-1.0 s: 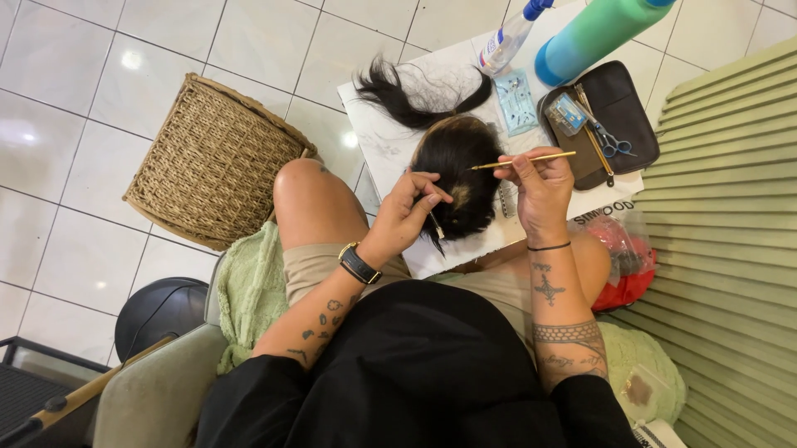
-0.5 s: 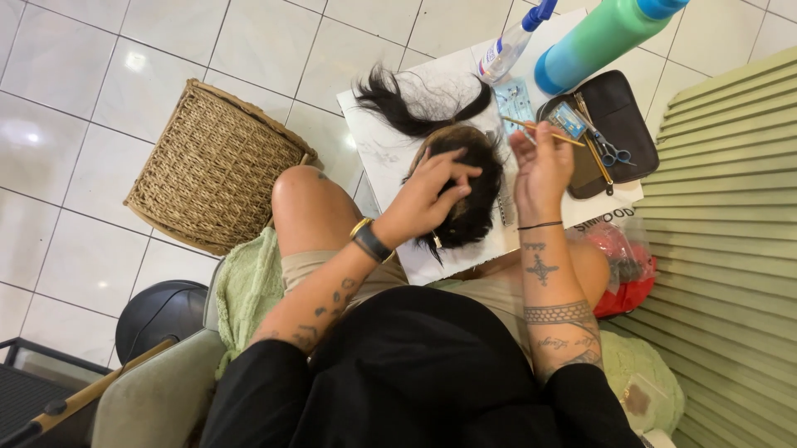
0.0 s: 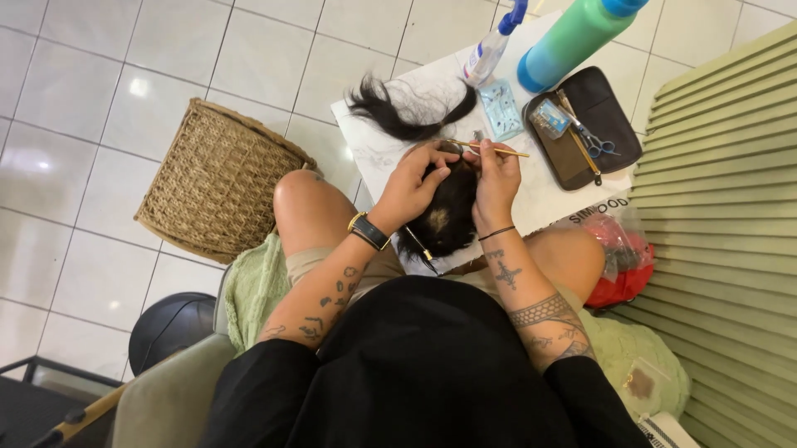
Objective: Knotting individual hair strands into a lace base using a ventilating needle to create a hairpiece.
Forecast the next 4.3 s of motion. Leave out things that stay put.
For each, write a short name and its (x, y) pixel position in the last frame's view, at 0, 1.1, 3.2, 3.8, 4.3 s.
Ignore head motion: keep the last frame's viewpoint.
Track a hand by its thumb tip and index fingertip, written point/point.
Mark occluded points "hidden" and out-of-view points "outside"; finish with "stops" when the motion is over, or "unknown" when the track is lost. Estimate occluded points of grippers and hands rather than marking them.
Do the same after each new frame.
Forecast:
gold ventilating needle: (488, 148) (499, 167) (492, 227) (513, 185) (504, 223)
thin gray comb: (479, 138) (489, 161) (450, 219) (484, 179) (484, 179)
left hand: (448, 169)/(445, 170) (319, 162)/(314, 164) (36, 298)/(42, 311) (398, 257)/(395, 252) (426, 259)/(426, 257)
right hand: (487, 142)/(492, 145) (501, 188)/(507, 186) (497, 216)/(481, 210) (500, 191)/(505, 182) (484, 236)/(473, 225)

